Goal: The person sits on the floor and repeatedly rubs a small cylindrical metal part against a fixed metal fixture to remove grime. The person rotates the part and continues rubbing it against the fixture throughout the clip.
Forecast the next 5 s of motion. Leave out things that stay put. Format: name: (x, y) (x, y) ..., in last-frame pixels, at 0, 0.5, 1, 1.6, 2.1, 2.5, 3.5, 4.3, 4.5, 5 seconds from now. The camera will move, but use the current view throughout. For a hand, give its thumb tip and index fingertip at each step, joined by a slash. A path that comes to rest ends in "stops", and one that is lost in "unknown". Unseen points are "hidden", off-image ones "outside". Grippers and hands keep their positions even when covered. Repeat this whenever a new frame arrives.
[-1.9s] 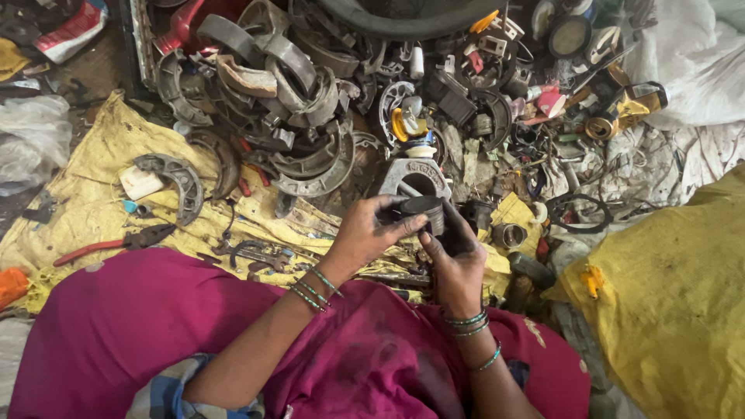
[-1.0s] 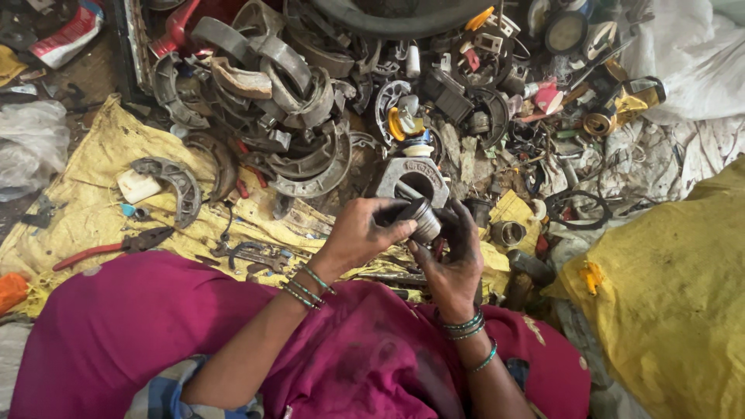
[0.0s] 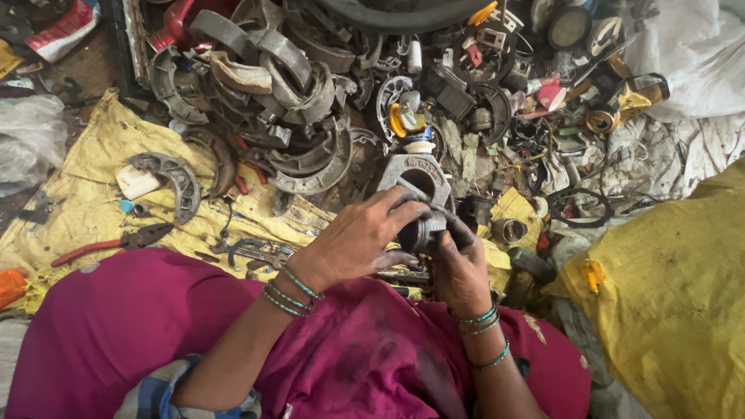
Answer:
small dark grooved metal piston: (424, 230) (418, 231) (420, 234) (423, 232) (400, 212) (421, 225) (401, 223) (421, 227) (423, 227) (426, 231)
left hand: (412, 263)/(425, 207) (409, 260)/(417, 205) (417, 261)/(422, 202) (416, 254)/(417, 207) (418, 231)/(409, 194) (419, 243)/(420, 207) (411, 233)/(409, 204) (410, 236)/(413, 209) (410, 235)/(412, 209) (417, 241)/(425, 210)
right hand: (443, 233)/(434, 209) (433, 231)/(426, 210) (448, 225)/(435, 212) (449, 224)/(429, 210) (443, 223)/(417, 221) (453, 221)/(420, 217) (435, 226)/(414, 230) (448, 219)/(422, 217) (447, 219)/(417, 218) (444, 220)/(411, 227)

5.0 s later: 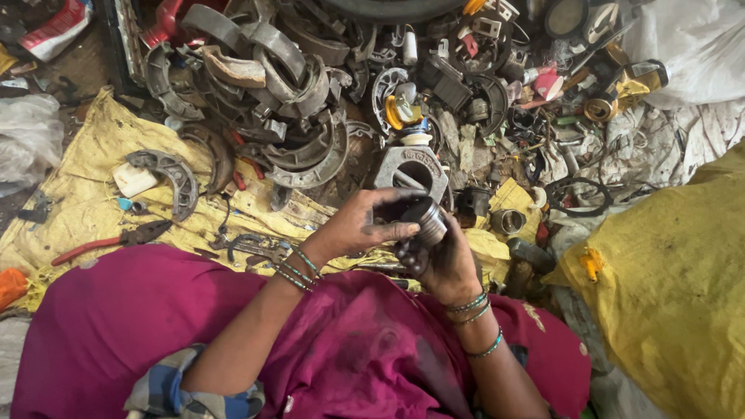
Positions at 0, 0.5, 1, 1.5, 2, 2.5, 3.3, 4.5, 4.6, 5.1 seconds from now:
small dark grooved metal piston: (425, 221) (413, 213) (507, 222) (431, 225) (454, 211) (431, 220) (425, 228) (427, 226) (428, 226) (423, 231)
left hand: (415, 232)/(423, 200) (408, 216)/(402, 195) (400, 202)/(388, 181) (392, 209)/(385, 188) (393, 212)/(384, 186) (415, 239)/(417, 185) (422, 245)/(429, 204) (426, 247)/(432, 198) (425, 248)/(433, 198) (427, 252)/(436, 206)
right hand: (443, 210)/(410, 219) (429, 223)/(416, 206) (489, 225)/(543, 214) (426, 225)/(458, 192) (433, 219)/(471, 192) (417, 232)/(442, 200) (421, 255)/(428, 205) (446, 223)/(436, 211) (446, 221)/(429, 212) (446, 218)/(428, 217)

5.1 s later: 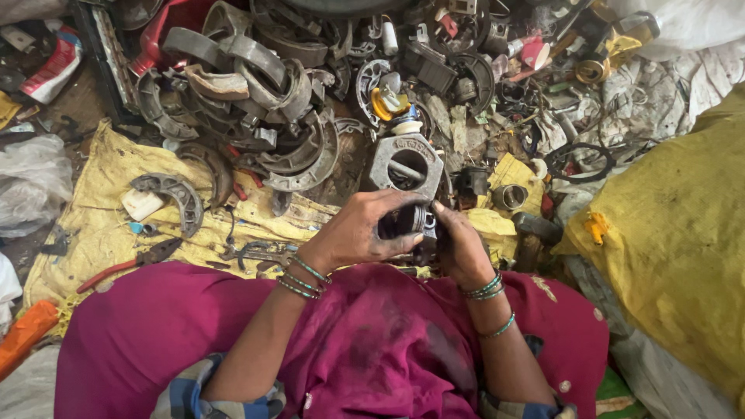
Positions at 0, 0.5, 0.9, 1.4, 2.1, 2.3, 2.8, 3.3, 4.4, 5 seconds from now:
small dark grooved metal piston: (417, 221) (415, 226) (417, 223) (434, 213) (468, 200) (429, 205) (456, 204) (425, 208) (420, 212) (420, 224)
left hand: (418, 242)/(424, 196) (412, 247)/(422, 200) (406, 244)/(424, 198) (390, 218)/(391, 175) (385, 220)/(387, 177) (389, 223)/(393, 180) (381, 224)/(383, 182) (385, 228)/(388, 186) (417, 235)/(419, 185) (419, 234)/(418, 195)
right hand: (441, 206)/(423, 207) (441, 206)/(418, 209) (444, 201)/(418, 202) (446, 198)/(435, 198) (450, 208)/(480, 184) (422, 214)/(447, 176) (439, 205)/(469, 183) (422, 211)/(433, 191) (447, 198)/(424, 201) (442, 198)/(426, 199)

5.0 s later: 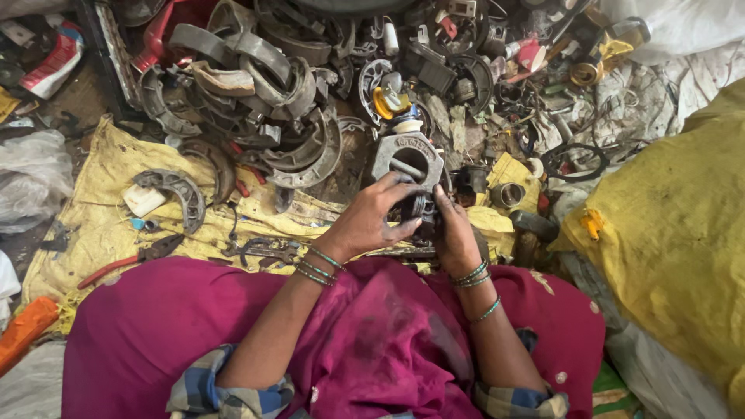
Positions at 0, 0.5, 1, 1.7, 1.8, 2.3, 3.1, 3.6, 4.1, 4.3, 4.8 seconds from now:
small dark grooved metal piston: (420, 215) (426, 218) (418, 217) (413, 218) (414, 219) (413, 214) (416, 194) (395, 213) (334, 224) stops
left hand: (420, 224)/(419, 186) (418, 233)/(428, 193) (417, 231)/(419, 192) (401, 239)/(407, 196) (403, 237)/(405, 194) (400, 238)/(403, 195) (387, 185)/(388, 177) (371, 171)/(371, 163) (338, 141)/(337, 130) (362, 162)/(365, 148) outside
right hand: (441, 191)/(426, 192) (436, 195)/(421, 198) (434, 198)/(420, 199) (425, 200)/(416, 199) (425, 199)/(415, 198) (427, 199)/(416, 202) (427, 197)/(421, 176) (389, 230)/(392, 192) (404, 211)/(399, 191) (402, 212)/(396, 191) (414, 200)/(408, 190)

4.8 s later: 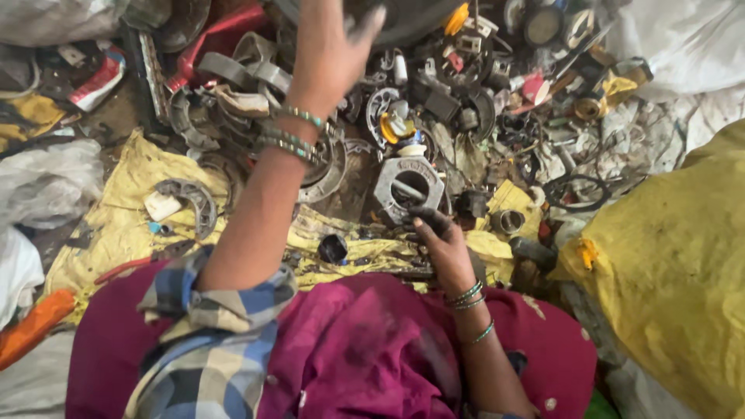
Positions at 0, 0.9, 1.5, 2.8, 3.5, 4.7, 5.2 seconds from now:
small dark grooved metal piston: (333, 248) (352, 244) (400, 216) (398, 218) (399, 225) (460, 238) (422, 234)
left hand: (387, 8)/outside (354, 261)/(353, 235) (408, 244)/(405, 195) (400, 210)/(396, 211) (404, 220)/(392, 216) (389, 220)/(384, 213) (391, 222)/(380, 214)
right hand: (416, 223)/(410, 213) (409, 232)/(402, 223) (423, 232)/(415, 202) (422, 233)/(417, 211) (427, 225)/(415, 216) (465, 222)/(494, 208) (419, 225)/(455, 203)

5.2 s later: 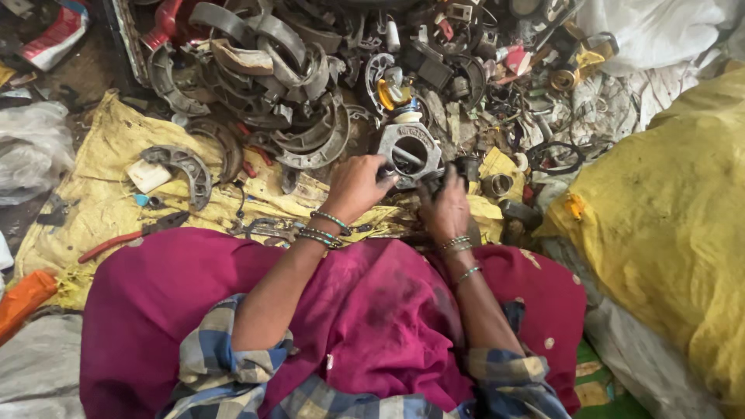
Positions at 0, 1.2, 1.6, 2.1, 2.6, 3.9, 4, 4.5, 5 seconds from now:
small dark grooved metal piston: (434, 185) (468, 183) (430, 188) (472, 169) (434, 190) (419, 195) stops
left hand: (399, 179)/(387, 172) (398, 189)/(388, 174) (396, 187)/(385, 173) (391, 188)/(383, 170) (394, 188)/(385, 172) (418, 213)/(419, 166) (415, 215)/(417, 169) (422, 210)/(424, 171) (416, 211)/(425, 171)
right hand: (420, 188)/(454, 165) (434, 183)/(476, 160) (429, 196)/(441, 160) (441, 180)/(459, 161) (419, 194)/(441, 158) (438, 180)/(413, 187) (438, 182)/(413, 189) (438, 177)/(410, 182) (440, 175)/(415, 177)

